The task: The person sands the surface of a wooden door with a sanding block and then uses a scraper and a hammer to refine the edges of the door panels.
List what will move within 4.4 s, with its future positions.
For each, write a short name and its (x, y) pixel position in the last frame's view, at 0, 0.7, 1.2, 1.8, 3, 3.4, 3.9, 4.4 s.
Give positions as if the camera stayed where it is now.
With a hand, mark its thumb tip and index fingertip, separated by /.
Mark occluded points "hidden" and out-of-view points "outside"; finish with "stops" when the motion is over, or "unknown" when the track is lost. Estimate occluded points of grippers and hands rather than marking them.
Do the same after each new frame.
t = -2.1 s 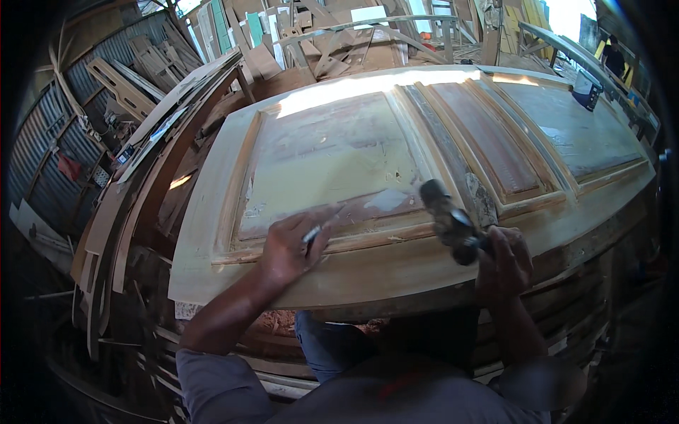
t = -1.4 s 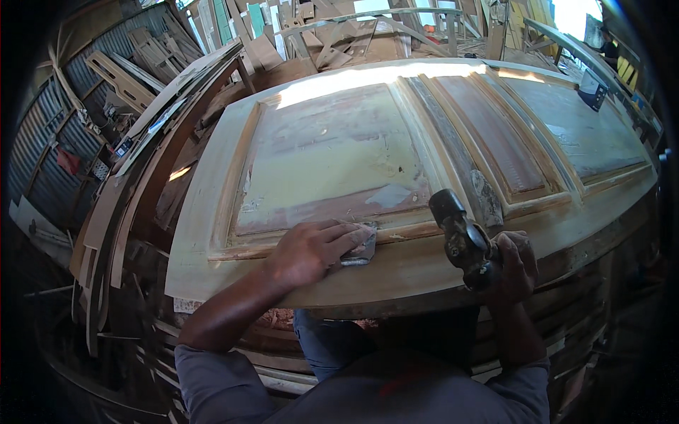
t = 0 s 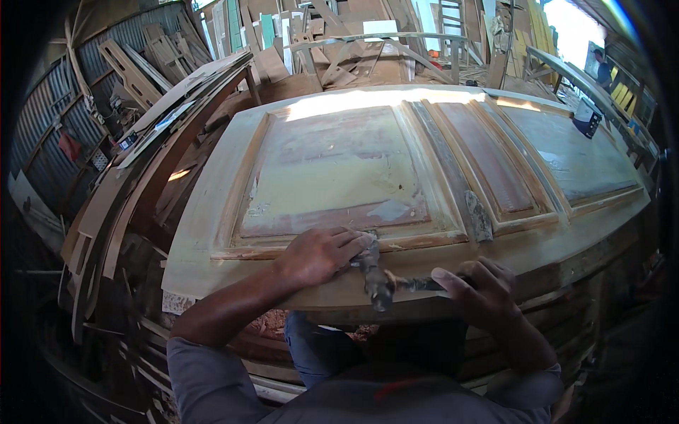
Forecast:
ball-peen hammer: (408, 284) (474, 233) (476, 229) (479, 224) (440, 150) (445, 154) (457, 118) (447, 143)
slotted metal scraper blade: (361, 254) (310, 208) (339, 209) (352, 204) (349, 203) (360, 206) (362, 205) (352, 199)
left hand: (344, 263)/(368, 238) (320, 207)/(322, 207) (344, 213)/(341, 207) (353, 209)/(347, 195) (355, 206)/(350, 200) (368, 211)/(356, 199) (369, 209)/(359, 198) (357, 206)/(357, 196)
right hand: (445, 300)/(444, 286) (482, 252)/(489, 230) (482, 251)/(489, 228) (484, 247)/(492, 225) (460, 178)/(453, 151) (466, 179)/(459, 151) (476, 164)/(472, 132) (460, 173)/(456, 146)

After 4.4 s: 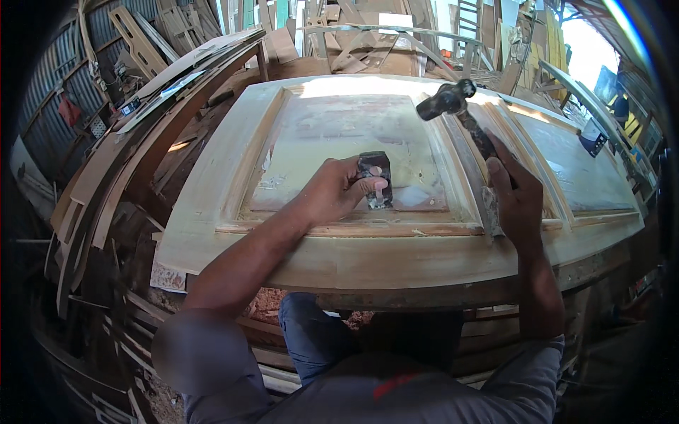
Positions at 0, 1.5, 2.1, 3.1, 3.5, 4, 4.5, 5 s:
ball-peen hammer: (477, 136) (472, 142) (472, 147) (411, 151) (446, 127) (443, 161) (460, 174) (460, 174)
slotted metal scraper blade: (375, 179) (356, 186) (352, 184) (351, 187) (346, 181) (326, 160) (371, 189) (394, 208)
left hand: (381, 186)/(379, 177) (358, 194)/(355, 182) (356, 192)/(351, 179) (358, 194)/(352, 182) (352, 188)/(347, 178) (334, 169)/(321, 163) (351, 199)/(357, 187) (293, 236)/(277, 208)
right hand: (487, 166)/(485, 140) (484, 171)/(483, 148) (483, 176)/(482, 150) (448, 175)/(437, 141) (466, 154)/(462, 125) (463, 172)/(460, 154) (400, 202)/(391, 165) (411, 217)/(409, 201)

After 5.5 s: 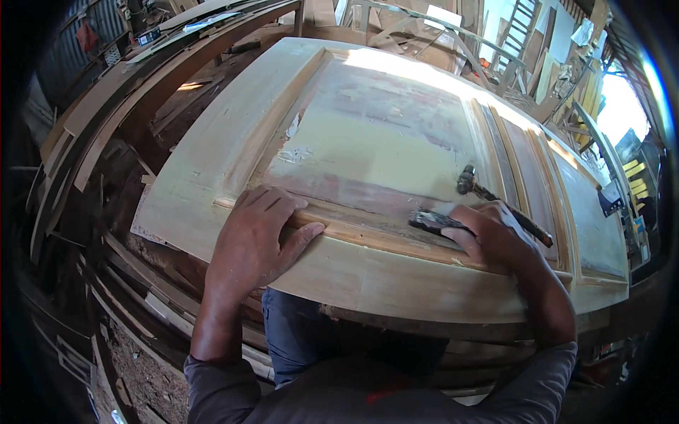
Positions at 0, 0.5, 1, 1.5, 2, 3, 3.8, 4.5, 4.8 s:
slotted metal scraper blade: (438, 223) (427, 219) (436, 222) (447, 222) (442, 223) (439, 212) (418, 219) (417, 213) (394, 212)
right hand: (445, 234)/(443, 214) (438, 230)/(431, 213) (449, 234)/(450, 223) (457, 235)/(463, 224) (453, 235)/(457, 223) (449, 218)/(461, 211) (427, 232)/(421, 211) (420, 222)/(415, 209) (399, 221)/(389, 205)

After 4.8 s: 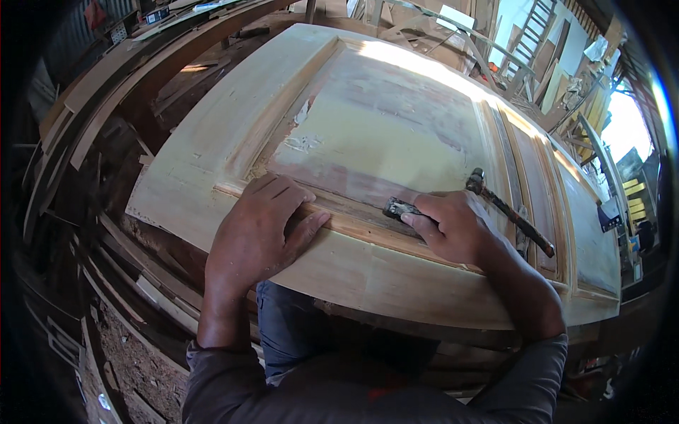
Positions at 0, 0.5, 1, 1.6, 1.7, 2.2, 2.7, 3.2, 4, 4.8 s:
slotted metal scraper blade: (405, 211) (413, 212) (392, 201) (388, 198) (400, 202) (392, 199) (372, 192) (360, 189) (297, 167) (300, 169)
left hand: (322, 218)/(304, 202) (325, 223)/(301, 213) (326, 221)/(306, 205) (325, 223)/(306, 205) (327, 223)/(308, 205) (325, 222)/(306, 206) (323, 221)/(305, 204) (305, 210)/(263, 130) (271, 213)/(212, 132) (255, 223)/(191, 148)
right hand: (410, 221)/(400, 204) (416, 221)/(410, 204) (401, 213)/(398, 201) (394, 209)/(406, 207) (398, 212)/(407, 208) (390, 209)/(402, 205) (377, 203)/(391, 200) (363, 196)/(371, 196) (298, 173)/(321, 175) (304, 178)/(324, 178)

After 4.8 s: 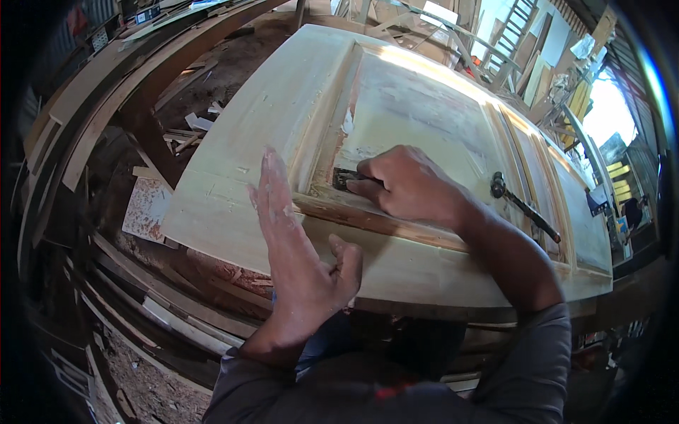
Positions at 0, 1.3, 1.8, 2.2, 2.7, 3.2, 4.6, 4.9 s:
ball-peen hammer: (525, 207) (521, 199) (523, 199) (542, 152) (438, 83) (477, 64) (547, 250) (533, 268)
slotted metal scraper blade: (353, 180) (354, 154) (334, 158) (339, 154) (343, 150) (340, 153) (323, 158) (322, 152)
left hand: (333, 242)/(281, 168) (329, 173)/(334, 157) (320, 179)/(318, 164) (320, 179)/(321, 167) (327, 179)/(329, 167) (325, 182)/(324, 173) (330, 179)/(331, 172) (332, 184)/(329, 179)
right hand: (360, 189)/(376, 188) (512, 195)/(523, 182) (520, 205)/(524, 196) (547, 166)/(548, 149) (454, 97)/(436, 55) (490, 88)/(482, 39) (549, 260)/(554, 241) (535, 275)/(544, 262)

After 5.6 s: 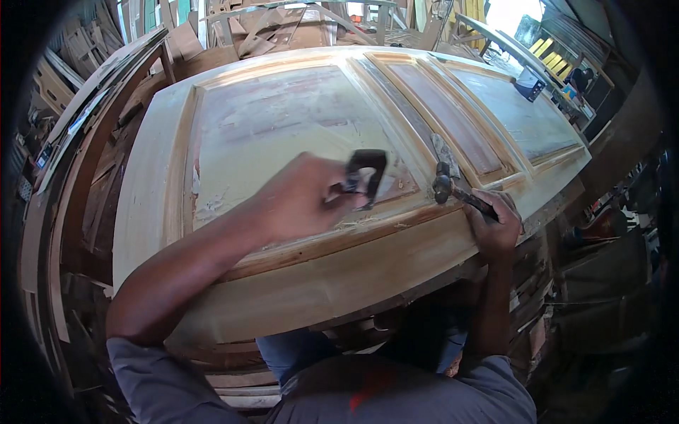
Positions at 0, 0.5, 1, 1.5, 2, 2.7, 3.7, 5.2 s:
ball-peen hammer: (470, 199) (471, 199) (470, 199) (471, 199) (471, 198) (447, 170) (477, 180) (489, 180)
slotted metal scraper blade: (363, 178) (375, 172) (373, 173) (375, 173) (379, 177) (375, 180) (357, 155) (359, 147)
left hand: (354, 202)/(353, 196) (367, 192)/(360, 187) (366, 194)/(362, 189) (365, 195)/(363, 191) (369, 196)/(365, 191) (368, 197)/(368, 187) (364, 175)/(363, 175) (363, 169)/(358, 165)
right hand: (470, 207)/(478, 191) (472, 208)/(479, 192) (472, 208)/(479, 193) (472, 209)/(479, 193) (473, 209)/(480, 192) (473, 187)/(464, 158) (486, 190)/(487, 176) (493, 186)/(497, 179)

